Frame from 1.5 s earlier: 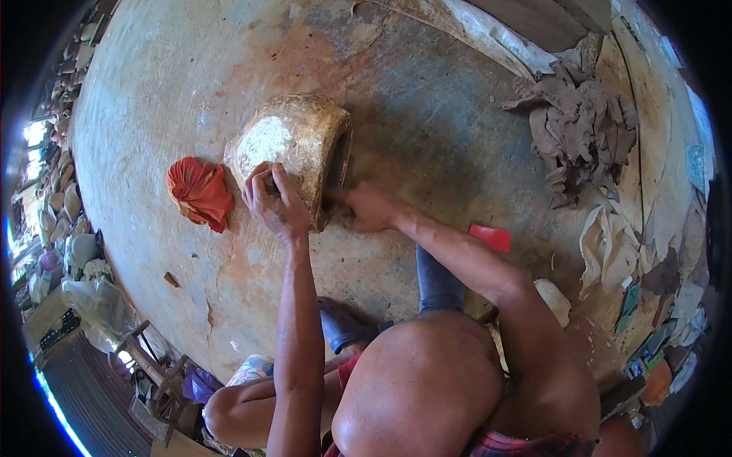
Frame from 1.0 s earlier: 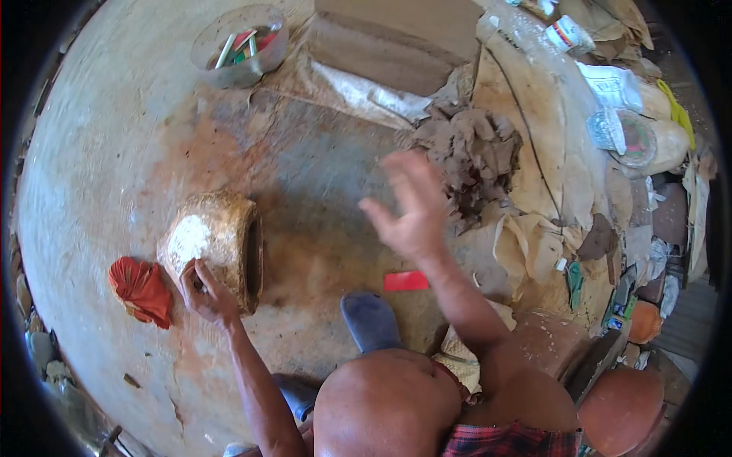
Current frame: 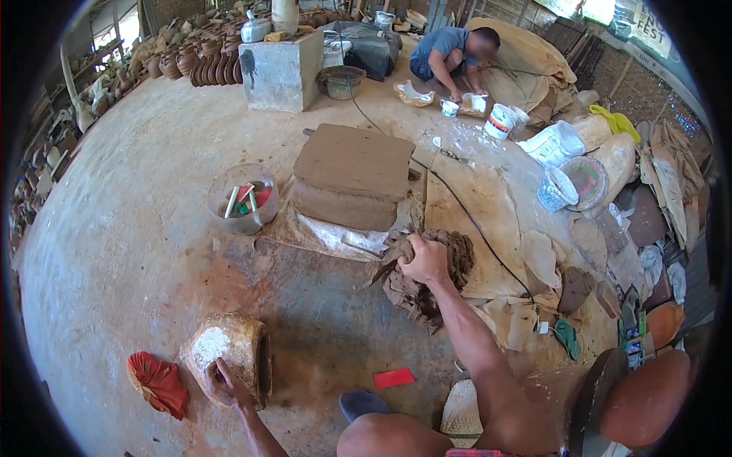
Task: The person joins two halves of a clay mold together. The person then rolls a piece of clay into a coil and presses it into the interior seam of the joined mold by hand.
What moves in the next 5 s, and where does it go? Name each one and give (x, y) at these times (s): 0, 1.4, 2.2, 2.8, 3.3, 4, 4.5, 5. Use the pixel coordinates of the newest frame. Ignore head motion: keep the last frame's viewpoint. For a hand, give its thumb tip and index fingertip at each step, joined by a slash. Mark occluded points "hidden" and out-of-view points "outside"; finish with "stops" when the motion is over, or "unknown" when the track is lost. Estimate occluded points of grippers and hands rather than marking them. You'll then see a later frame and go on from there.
hand-sized piece of brown clay: hidden hidden hidden hidden (462, 261) (333, 337) (327, 322) (341, 343)
left hand: (217, 360)/(220, 362) (247, 320)/(258, 324) (280, 311)/(287, 316) (311, 321)/(317, 321) (327, 318)/(333, 321) (299, 324)/(329, 320) (295, 317)/(325, 296) (288, 306)/(291, 289)
right hand: (403, 256)/(409, 243) (436, 267)/(475, 238) (455, 259)/(466, 253) (452, 286)/(471, 273) (451, 283)/(461, 270) (356, 339)/(354, 313) (377, 336)/(379, 271) (351, 323)/(346, 315)

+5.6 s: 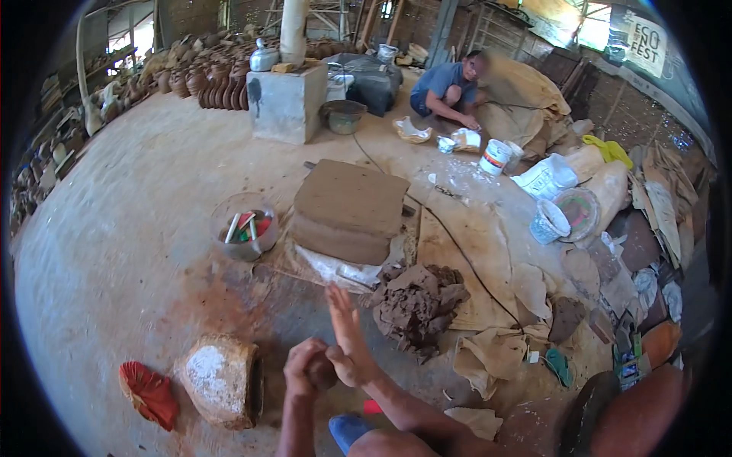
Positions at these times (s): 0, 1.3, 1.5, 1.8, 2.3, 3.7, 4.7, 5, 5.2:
tan plaster mold with a white patch: (220, 379) (228, 393) (227, 395) (234, 396) (233, 398) (234, 387) (228, 387) (231, 387) (226, 393)
hand-sized piece of brown clay: (321, 371) (344, 366) hidden hidden hidden (314, 334) stops
left hand: (302, 347)/(321, 345) (197, 405)/(184, 414) (193, 402)/(186, 407) (186, 394)/(176, 391) (185, 389)/(180, 386) (187, 390)/(187, 389) (189, 401)/(191, 401) stops
right hand: (329, 353)/(331, 288) (320, 409)/(322, 368) (289, 330)/(304, 294) (312, 398)/(317, 359) (311, 396)/(308, 359) (302, 322)/(311, 285) (328, 316)/(346, 306) (287, 340)/(285, 302) (279, 341)/(275, 302)

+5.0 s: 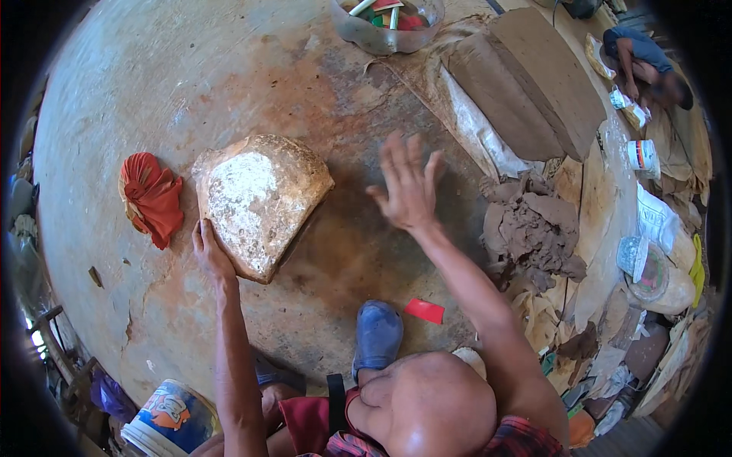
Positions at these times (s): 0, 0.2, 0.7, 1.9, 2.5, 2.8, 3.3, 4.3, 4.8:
hand-sized piece of brown clay: (410, 196) (408, 198) (404, 204) (401, 206) (421, 184) (425, 183) (406, 204) (404, 204) (421, 183)
right hand: (374, 187)/(399, 136) (364, 183)/(385, 128) (370, 177)/(387, 120) (378, 180)/(399, 122) (345, 213)/(363, 154) (348, 199)/(366, 141) (366, 174)/(389, 118) (397, 159)/(420, 112) (355, 210)/(369, 156)

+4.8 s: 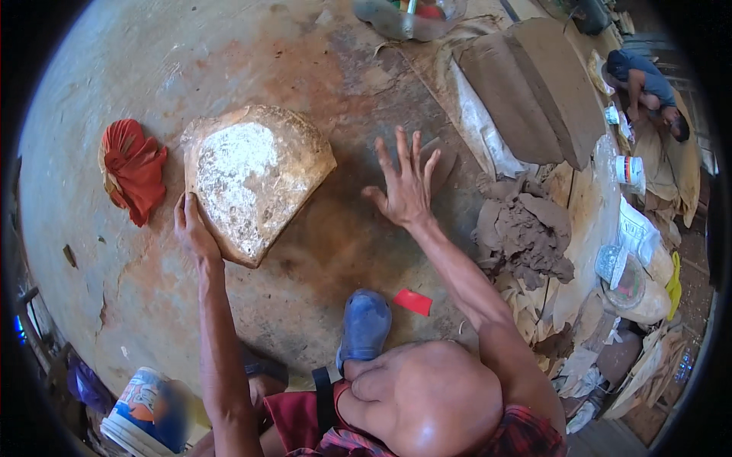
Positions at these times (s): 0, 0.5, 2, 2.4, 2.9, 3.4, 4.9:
hand-sized piece of brown clay: (430, 174) hidden (444, 190) (373, 251) (318, 262) (297, 218) (287, 218)
left hand: (188, 193)/(191, 188) (190, 172)/(191, 166) (352, 216)/(352, 190) (307, 222)/(382, 211) (290, 284)/(304, 265) (270, 256)/(256, 251) (263, 245)/(232, 215)

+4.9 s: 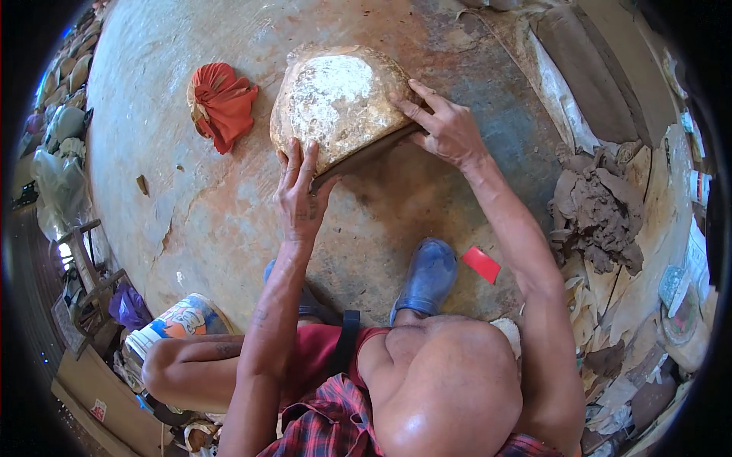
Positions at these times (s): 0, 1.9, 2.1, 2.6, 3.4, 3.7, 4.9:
left hand: (339, 177)/(313, 142) (362, 163)/(342, 127) (364, 161)/(344, 126) (361, 164)/(339, 127) (335, 183)/(307, 136) (335, 180)/(309, 138) (341, 175)/(308, 134)
right hand: (413, 132)/(391, 95) (398, 146)/(376, 108) (395, 148)/(377, 108) (381, 150)/(375, 108) (403, 144)/(425, 91) (404, 140)/(416, 94) (412, 114)/(381, 94)

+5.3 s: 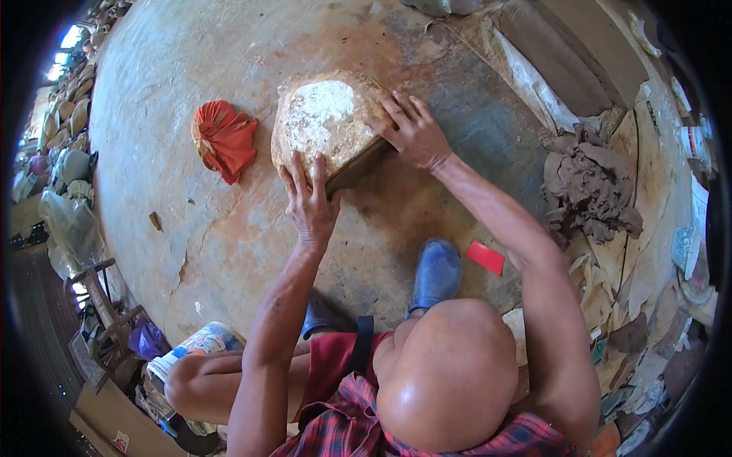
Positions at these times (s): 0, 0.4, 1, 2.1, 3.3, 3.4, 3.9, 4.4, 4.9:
hand-sized piece of brown clay: (357, 167) (355, 170) (352, 173) (344, 179) (358, 169) stops
right hand: (389, 131)/(356, 116) (384, 136)/(353, 123) (378, 146)/(351, 132) (357, 161)/(338, 139) (397, 145)/(380, 107) (398, 146)/(383, 105) (402, 145)/(383, 100) (393, 149)/(380, 101) (391, 146)/(379, 101)

